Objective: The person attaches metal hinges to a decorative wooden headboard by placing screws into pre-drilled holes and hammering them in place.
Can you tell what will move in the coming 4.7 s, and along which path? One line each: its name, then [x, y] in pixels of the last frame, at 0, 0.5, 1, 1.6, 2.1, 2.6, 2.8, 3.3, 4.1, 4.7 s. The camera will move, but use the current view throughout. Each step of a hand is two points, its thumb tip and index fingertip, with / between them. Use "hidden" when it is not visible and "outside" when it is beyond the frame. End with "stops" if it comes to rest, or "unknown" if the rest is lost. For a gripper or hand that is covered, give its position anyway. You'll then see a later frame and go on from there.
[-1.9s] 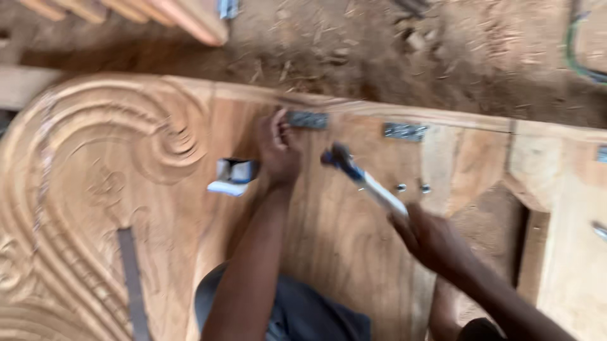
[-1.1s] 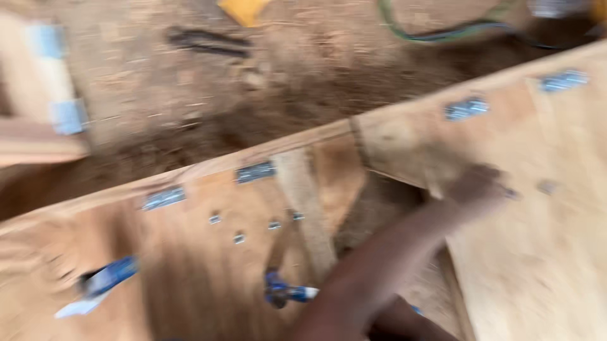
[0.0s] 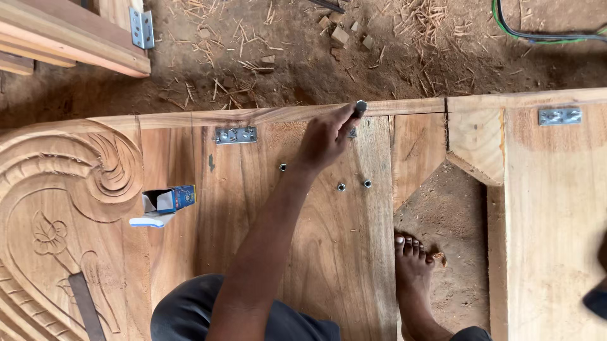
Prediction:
blue and white ball-peen hammer: [598, 299] outside outside [442, 161] [467, 171] [421, 150] [451, 138] [458, 122] [411, 150] [519, 163]
short steel punch: [358, 111] [356, 110] [357, 116] [359, 122] [337, 119] [339, 127] [339, 121] [335, 124] [338, 129] [334, 129]
left hand: [353, 121]/[356, 103] [355, 120]/[358, 105] [355, 122]/[359, 108] [355, 127]/[359, 113] [339, 122]/[345, 106] [338, 122]/[341, 105] [339, 122]/[340, 106] [335, 125]/[337, 109] [339, 130]/[342, 115] [338, 131]/[341, 113]
right hand: [411, 268]/[401, 242] [416, 248]/[416, 227] [412, 242]/[418, 234] [463, 181]/[468, 192] [467, 198]/[468, 220] [436, 186]/[451, 189] [457, 186]/[468, 190] [425, 207]/[437, 209] [450, 179]/[451, 182] [472, 217]/[474, 232]

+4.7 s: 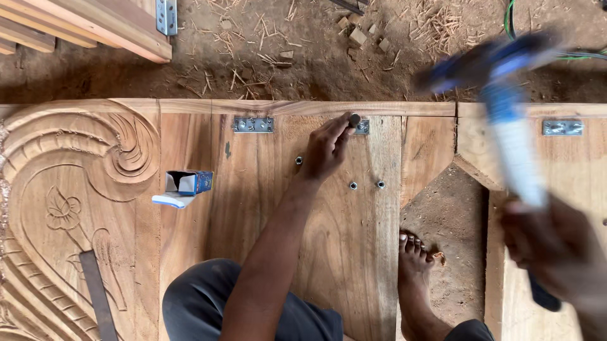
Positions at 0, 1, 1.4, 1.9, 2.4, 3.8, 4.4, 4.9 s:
blue and white ball-peen hammer: [522, 166] [591, 153] [416, 164] [416, 163] [416, 159] [452, 153] [402, 150] [404, 152]
short steel punch: [353, 123] [351, 123] [349, 127] [351, 127] [351, 128] [336, 121] stops
left hand: [351, 127]/[355, 110] [350, 129]/[348, 111] [350, 128]/[351, 110] [350, 129]/[350, 114] [352, 128]/[355, 114] [335, 127]/[334, 110] stops
right hand: [476, 215]/[477, 230] [428, 200]/[442, 207] [420, 192]/[441, 195] [423, 191]/[446, 198] [441, 193]/[441, 198] [435, 182]/[451, 190] [425, 180]/[435, 185] [444, 173]/[451, 181]

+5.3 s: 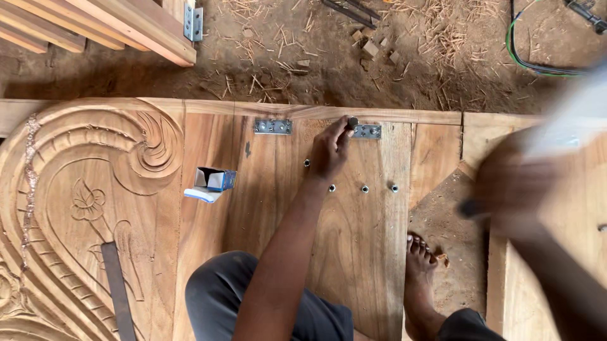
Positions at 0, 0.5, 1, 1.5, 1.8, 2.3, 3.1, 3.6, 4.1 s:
blue and white ball-peen hammer: [564, 123] [469, 137] [414, 163] [405, 169] [482, 98] [397, 100] [426, 109] [435, 101] [386, 105]
short steel punch: [351, 125] [348, 123] [344, 129] [282, 110] [286, 113] [285, 113] [284, 117] stops
left hand: [350, 130]/[349, 116] [346, 127]/[346, 115] [343, 130]/[343, 117] [280, 118]/[278, 101] [283, 122]/[280, 104] [282, 123]/[280, 109] stops
right hand: [461, 172]/[456, 180] [473, 168]/[467, 188] [422, 191]/[433, 203] [412, 186]/[420, 211] [433, 164]/[426, 177] [421, 137]/[414, 142] [351, 165]/[362, 169] [368, 155]/[377, 164] [392, 148]/[399, 168]

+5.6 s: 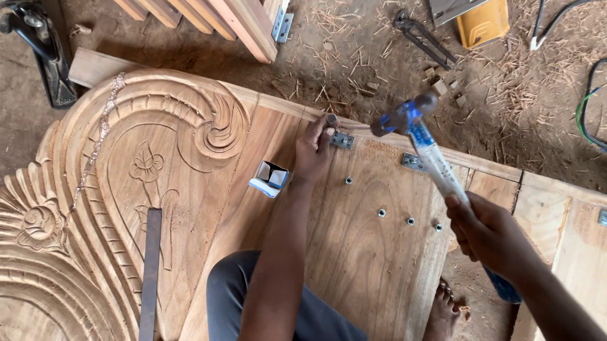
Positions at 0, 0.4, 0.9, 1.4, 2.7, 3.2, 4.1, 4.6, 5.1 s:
blue and white ball-peen hammer: [446, 180] [506, 134] [437, 127] [424, 123] [401, 141] [571, 124] [447, 246] [533, 135] [431, 118]
short steel punch: [331, 121] [334, 123] [336, 126] [335, 125] [337, 128] [336, 128] [310, 127] [322, 127] [317, 122]
left hand: [329, 129]/[330, 113] [333, 130]/[332, 115] [331, 132]/[332, 117] [331, 135]/[331, 119] [333, 134]/[334, 118] [334, 134]/[333, 119] [312, 133]/[309, 118] [322, 135]/[321, 120] [319, 130]/[316, 116]
right hand: [450, 197]/[455, 224] [509, 181]/[492, 197] [441, 172]/[458, 189] [447, 166]/[442, 172] [410, 160]/[415, 165] [449, 162]/[444, 171] [451, 269]/[454, 280] [487, 194]/[478, 196] [426, 166]/[430, 174]

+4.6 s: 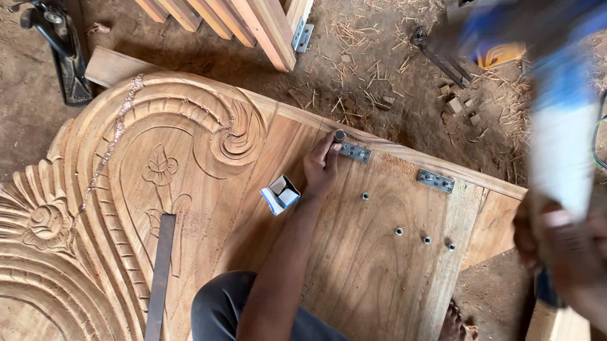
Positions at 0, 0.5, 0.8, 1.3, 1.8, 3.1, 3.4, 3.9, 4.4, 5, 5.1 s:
blue and white ball-peen hammer: [561, 161] [461, 138] [493, 129] [582, 208] [529, 98] [484, 147] [426, 204] [467, 221] [412, 187] [422, 182] [439, 165]
short steel punch: [339, 137] [333, 132] [340, 132] [336, 134] [338, 136] [341, 135] [337, 138] [355, 139] [352, 147] [352, 145] [354, 142]
left hand: [338, 145]/[337, 130] [335, 140]/[332, 125] [337, 141]/[336, 126] [336, 142]/[334, 128] [336, 144]/[334, 130] [339, 144]/[337, 129] [339, 147]/[336, 132] [350, 149]/[350, 133] stops
right hand: [511, 217]/[499, 218] [455, 187]/[455, 194] [410, 184]/[424, 192] [457, 173]/[451, 182] [483, 170]/[477, 193] [426, 190]/[432, 197] [431, 221]/[438, 238] [477, 252]/[478, 271] [418, 209]/[431, 215] [426, 201]/[440, 212] [449, 198]/[454, 212]

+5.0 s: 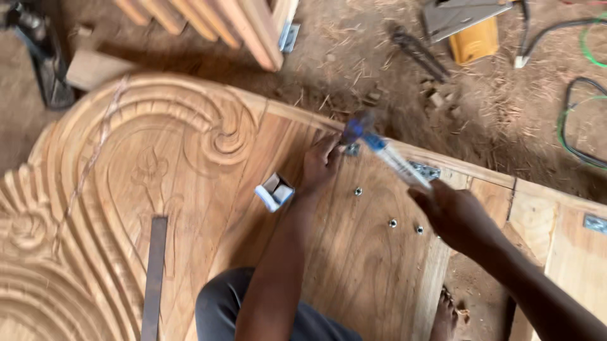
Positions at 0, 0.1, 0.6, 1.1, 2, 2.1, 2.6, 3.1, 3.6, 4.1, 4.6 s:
blue and white ball-peen hammer: [408, 172] [423, 155] [404, 167] [404, 163] [561, 125] [487, 149] [456, 158] [413, 175] [470, 145] [408, 162] [395, 159]
short steel punch: [340, 141] [342, 138] [339, 138] [342, 140] [347, 137] [350, 138] [349, 137] [319, 129] [328, 132] [329, 128] [332, 132]
left hand: [339, 145]/[338, 133] [340, 145]/[339, 133] [338, 145]/[340, 134] [340, 144]/[340, 133] [343, 143]/[342, 131] [344, 143]/[343, 132] [346, 143]/[343, 130] [322, 136]/[324, 123] [325, 139]/[321, 125] [326, 135]/[323, 122] [326, 136]/[326, 121]
right hand: [413, 189]/[427, 200] [434, 184]/[439, 199] [418, 195]/[429, 209] [414, 185]/[426, 203] [465, 194]/[456, 199] [429, 193]/[431, 203] [473, 194]/[465, 213] [421, 194]/[425, 219] [476, 183]/[464, 203] [420, 183]/[421, 202] [404, 176]/[413, 196]

